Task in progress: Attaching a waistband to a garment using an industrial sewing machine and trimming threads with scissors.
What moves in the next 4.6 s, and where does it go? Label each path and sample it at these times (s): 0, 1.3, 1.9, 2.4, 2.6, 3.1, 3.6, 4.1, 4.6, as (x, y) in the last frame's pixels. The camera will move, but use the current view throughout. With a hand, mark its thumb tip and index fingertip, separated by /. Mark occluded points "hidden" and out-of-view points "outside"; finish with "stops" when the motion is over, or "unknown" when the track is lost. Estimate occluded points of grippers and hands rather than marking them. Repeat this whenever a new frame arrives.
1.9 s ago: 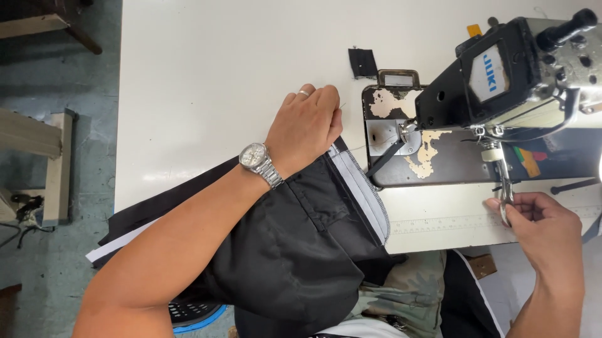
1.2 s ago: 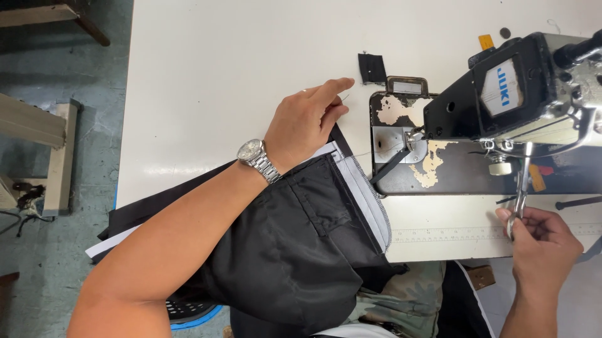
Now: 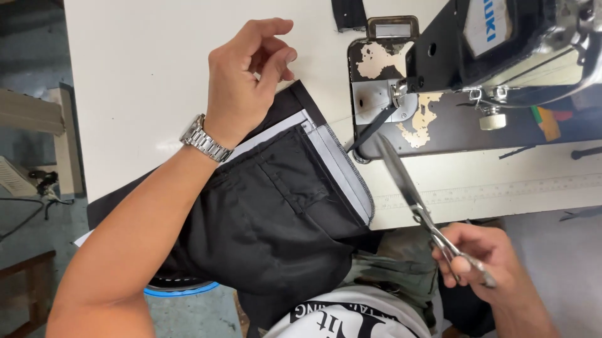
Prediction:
metal tailor's scissors: (420, 212) (354, 146) (359, 142) (356, 141) (357, 143) (359, 142) (345, 155) (369, 171) (508, 129)
left hand: (287, 50)/(289, 32) (290, 82)/(288, 83) (289, 80)/(285, 85) (288, 80)/(285, 85) (286, 82)/(286, 85) (287, 82)/(284, 85) (279, 78)/(284, 83) (253, 59)/(255, 48) (315, 99)/(301, 91)
right hand: (456, 260)/(442, 255) (386, 185)/(384, 188) (391, 179)/(384, 184) (384, 178)/(381, 183) (389, 175)/(384, 184) (391, 179)/(383, 185) (398, 179)/(384, 194) (419, 223)/(413, 224) (496, 159)/(532, 153)

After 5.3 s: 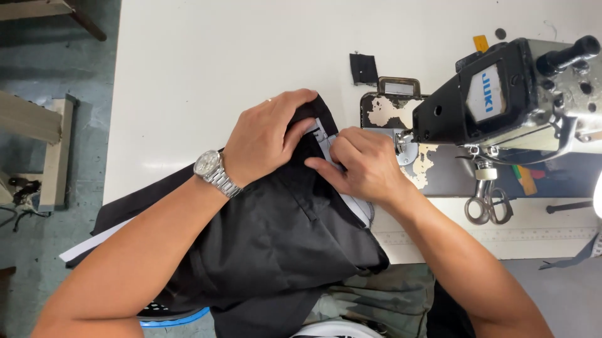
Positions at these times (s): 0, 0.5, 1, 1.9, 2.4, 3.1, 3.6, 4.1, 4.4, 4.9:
black trousers with white-lined waistband: (280, 235) (279, 223) (274, 222) (275, 231) (275, 228) (277, 223) (270, 229) (273, 226) (273, 226) (275, 221)
left hand: (310, 119)/(312, 100) (322, 135)/(344, 115) (326, 141)/(349, 123) (331, 151)/(353, 139) (331, 149)/(350, 134) (311, 153)/(305, 149) (312, 157)/(306, 154) (306, 167)/(307, 159) (297, 168)/(295, 167) (302, 166)/(309, 154)
right hand: (310, 159)/(341, 161) (331, 146)/(339, 129) (332, 147)/(336, 142) (333, 152)/(337, 154) (332, 150)/(339, 151) (328, 149)/(329, 143) (327, 155)/(329, 148) (326, 155)/(328, 150) (328, 156)/(331, 150) (329, 155)/(334, 149)

